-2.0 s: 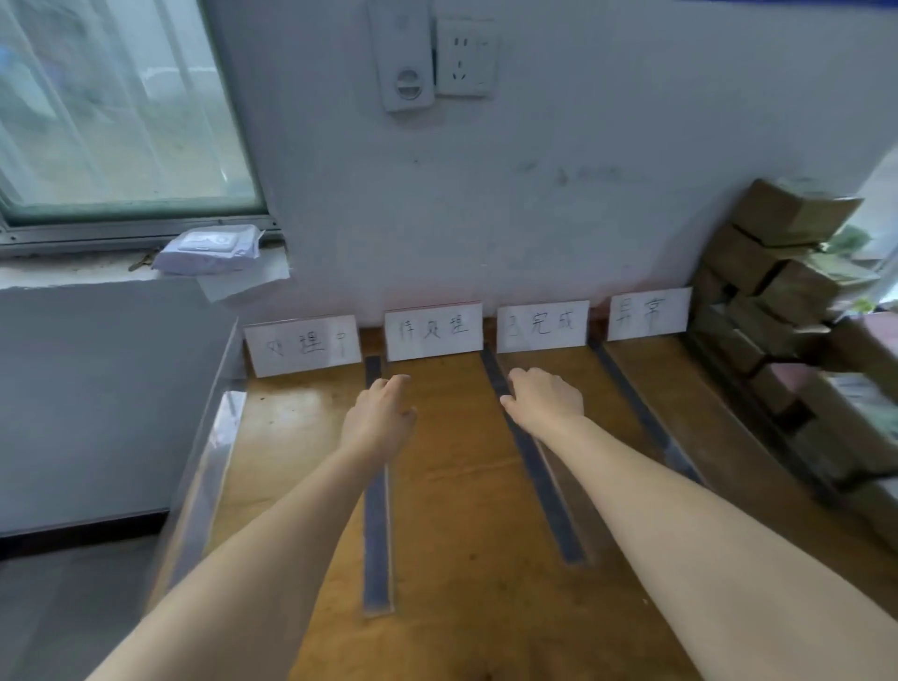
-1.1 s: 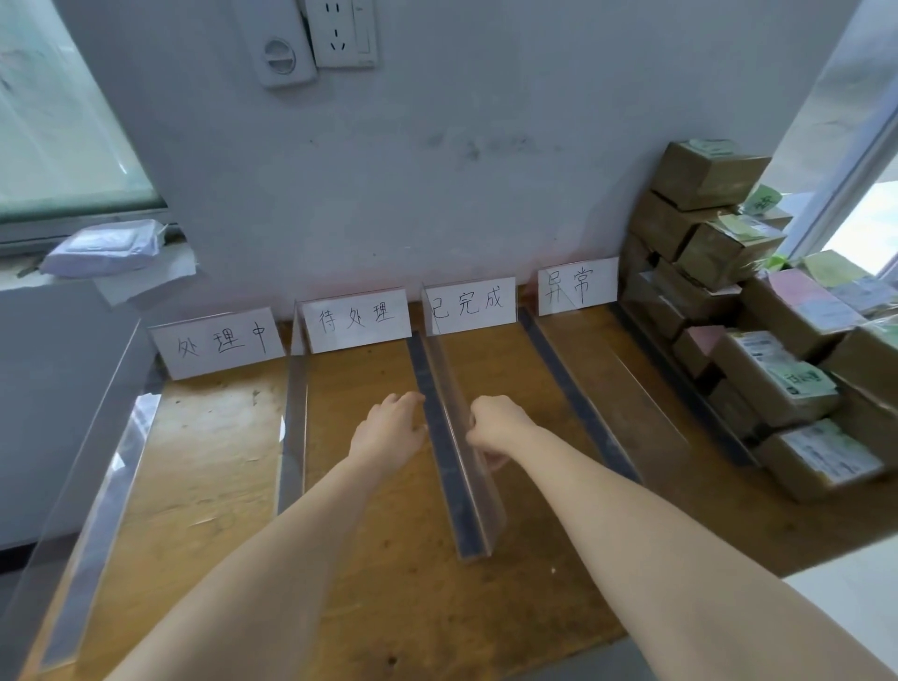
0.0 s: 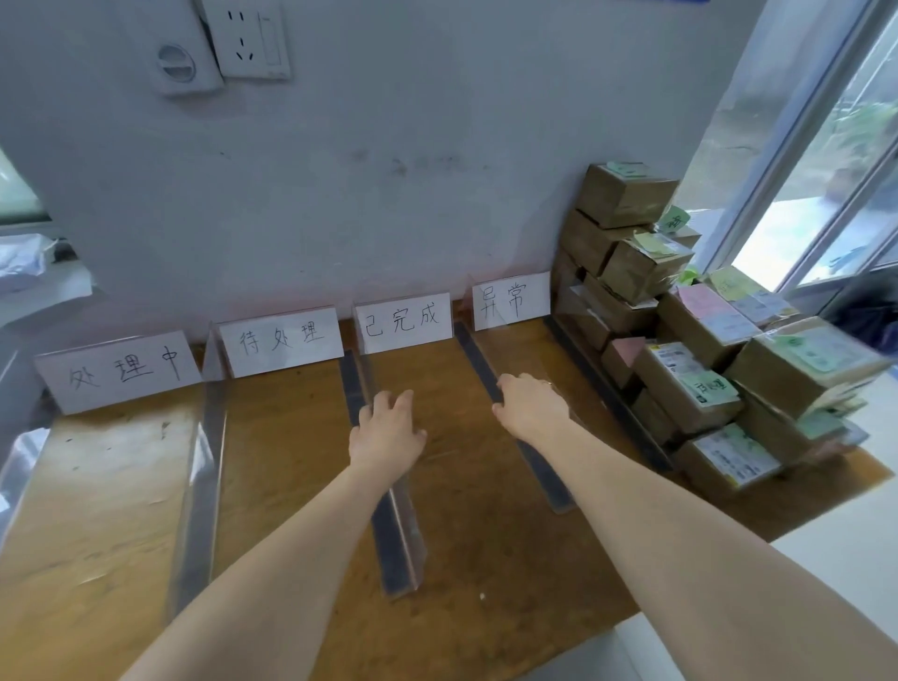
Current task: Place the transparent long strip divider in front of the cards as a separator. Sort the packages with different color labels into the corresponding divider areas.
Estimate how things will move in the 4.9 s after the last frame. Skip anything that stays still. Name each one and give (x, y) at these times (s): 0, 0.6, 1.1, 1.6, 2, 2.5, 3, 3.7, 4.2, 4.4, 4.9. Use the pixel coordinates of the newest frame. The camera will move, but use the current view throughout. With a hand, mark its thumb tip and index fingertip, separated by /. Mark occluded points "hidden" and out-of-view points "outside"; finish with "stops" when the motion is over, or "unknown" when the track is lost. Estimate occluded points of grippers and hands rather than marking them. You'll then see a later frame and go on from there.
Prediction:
small box with yellow 已完成 note: (647, 264) (647, 264) (647, 264) (647, 264) (647, 264) (647, 264) (647, 264) (653, 265) (631, 271) (635, 262) (660, 241)
left hand: (420, 426)/(403, 383) (405, 466)/(377, 410) (411, 455)/(395, 399) (465, 409)/(449, 370) (624, 375)/(611, 374) (803, 332)/(781, 333) (723, 295)/(714, 296) (677, 254)/(660, 223) (660, 275)/(635, 228) (671, 261)/(636, 219) (718, 219)/(668, 204)
right hand: (497, 400)/(502, 389) (559, 417)/(555, 408) (551, 415)/(551, 400) (549, 396)/(563, 376) (673, 377)/(678, 369) (819, 329)/(806, 310) (759, 294)/(746, 276) (733, 247)/(722, 244) (704, 240)/(689, 238) (697, 225)/(684, 228) (706, 203)/(689, 218)

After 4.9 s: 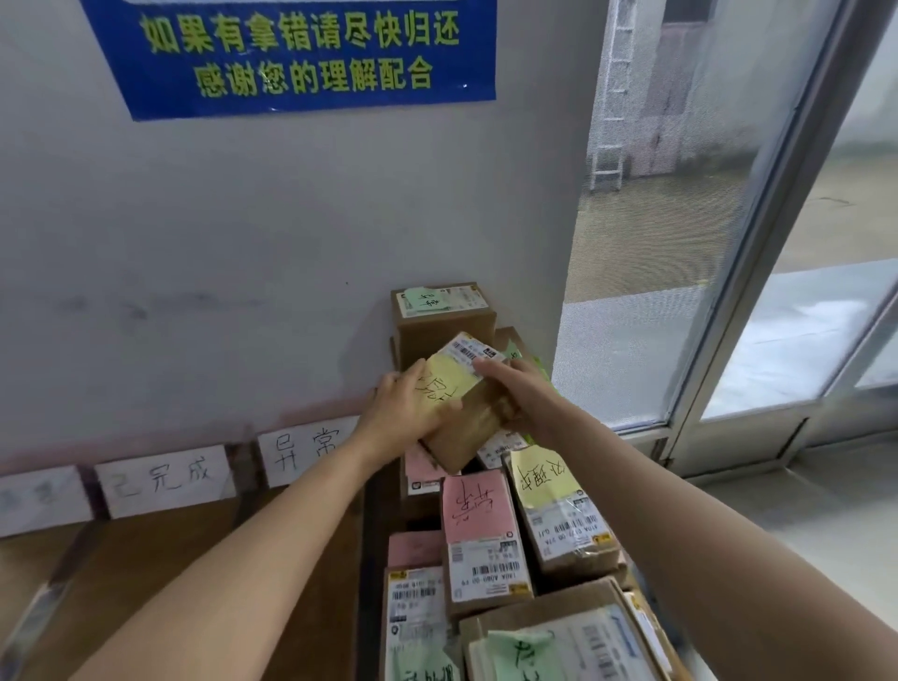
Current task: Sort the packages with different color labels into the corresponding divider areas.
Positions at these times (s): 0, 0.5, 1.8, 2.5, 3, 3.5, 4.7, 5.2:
small box with yellow 已完成 note: (460, 397) (483, 400) (442, 422) (395, 408) (62, 542) outside (133, 573) (108, 539)
small box with yellow 处理中 note: (558, 513) (558, 513) (560, 509) (516, 450) (193, 554) outside (184, 458) (181, 456)
left hand: (464, 395)/(428, 361) (473, 398)/(473, 404) (438, 423)/(438, 429) (386, 415)/(383, 411) outside/(3, 548) outside (132, 565)/(106, 521) (117, 542)/(78, 503)
right hand: (466, 364)/(483, 372) (510, 351)/(503, 372) (537, 488)/(553, 478) (510, 415)/(505, 417) (223, 505)/(254, 460) (14, 545)/(116, 511) (218, 446)/(261, 440) (213, 447)/(254, 441)

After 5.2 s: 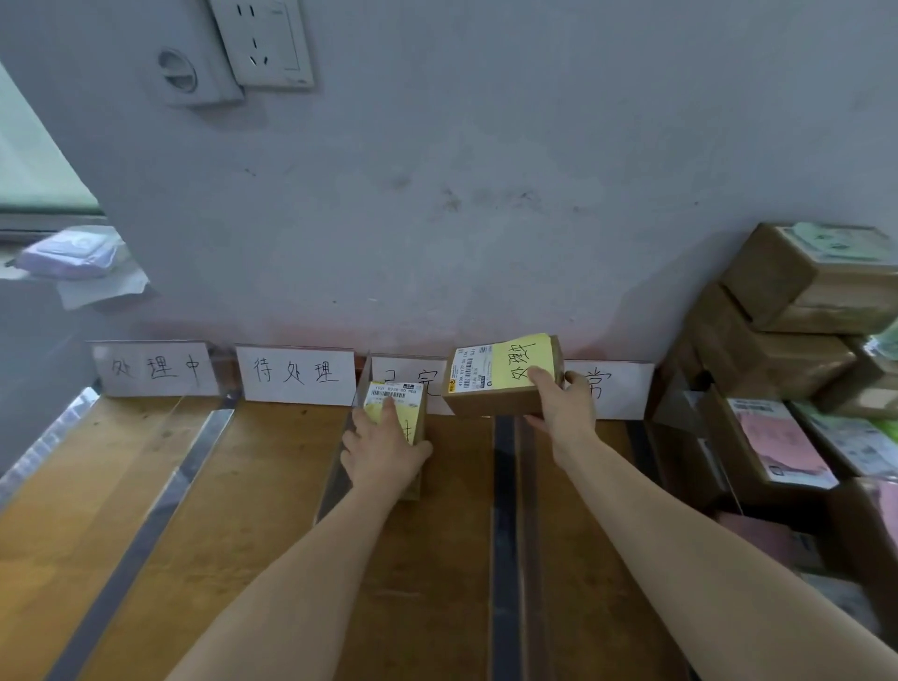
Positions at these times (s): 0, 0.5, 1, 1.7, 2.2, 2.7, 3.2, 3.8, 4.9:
small box with yellow 处理中 note: (504, 374) (500, 358) (430, 344) outside outside (71, 428) (49, 427) outside hidden
left hand: (427, 442)/(384, 394) (420, 430)/(398, 388) (397, 357)/(371, 350) outside outside outside (0, 418)/(23, 398) outside/(16, 367) (892, 561)/(888, 540)
right hand: (532, 371)/(557, 370) (532, 356)/(555, 354) (464, 345)/(479, 343) outside/(48, 462) (9, 438)/(82, 415) (71, 426)/(134, 409) (82, 430)/(105, 423) (58, 382)/(100, 365) outside

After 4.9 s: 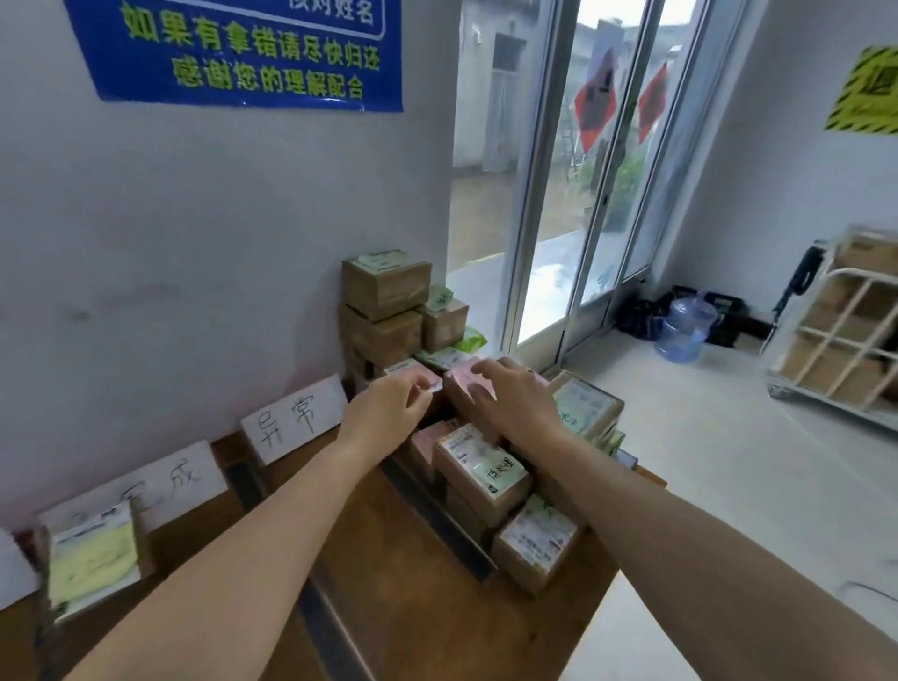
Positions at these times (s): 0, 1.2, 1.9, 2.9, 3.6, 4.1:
small box with pink 异常 note: (470, 382) (484, 398) (494, 323) (530, 330) (535, 328) (507, 282)
small box with pink 处理中 note: hidden (516, 381) (516, 381) (516, 381) (533, 372) (487, 330)
left hand: (429, 385)/(431, 380) (477, 382)/(452, 387) (458, 317)/(423, 313) (502, 361)/(491, 375) (527, 358)/(506, 366) (485, 311)/(449, 314)
right hand: (470, 377)/(472, 366) (516, 372)/(509, 362) (506, 310)/(508, 314) (534, 333)/(533, 346) (539, 330)/(531, 341) (515, 288)/(507, 300)

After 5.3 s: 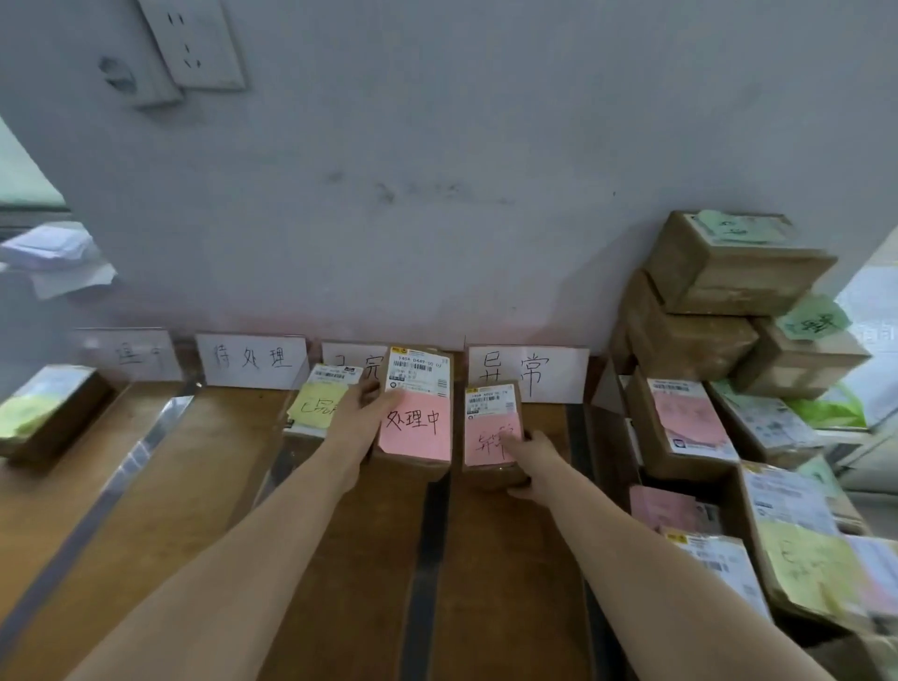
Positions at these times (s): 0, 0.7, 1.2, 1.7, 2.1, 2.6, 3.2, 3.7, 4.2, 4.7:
small box with pink 处理中 note: (417, 411) (402, 392) (159, 413) (16, 444) (38, 409) (38, 353) (99, 404) (94, 410) (36, 408) outside
left hand: (404, 392)/(383, 382) (385, 374)/(367, 363) (132, 395)/(134, 385) outside (7, 402)/(22, 396) (15, 363)/(37, 360) outside outside outside outside
right hand: (501, 437)/(515, 436) (460, 365)/(467, 355) (169, 404)/(213, 361) (31, 435)/(95, 394) (64, 401)/(111, 370) (71, 345)/(111, 326) (122, 397)/(156, 383) (117, 405)/(139, 396) (78, 390)/(97, 370) (44, 373)/(81, 350)

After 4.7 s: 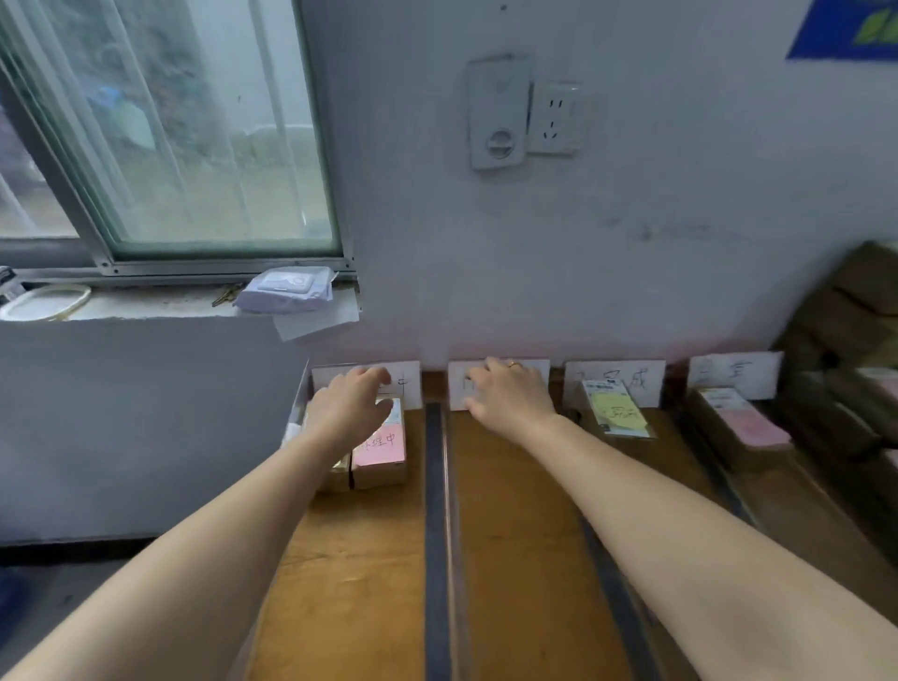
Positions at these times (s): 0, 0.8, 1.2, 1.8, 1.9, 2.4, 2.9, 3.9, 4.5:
left hand: (389, 392)/(389, 372) outside outside outside outside outside outside outside outside
right hand: (465, 392)/(469, 371) outside outside outside outside outside outside outside outside

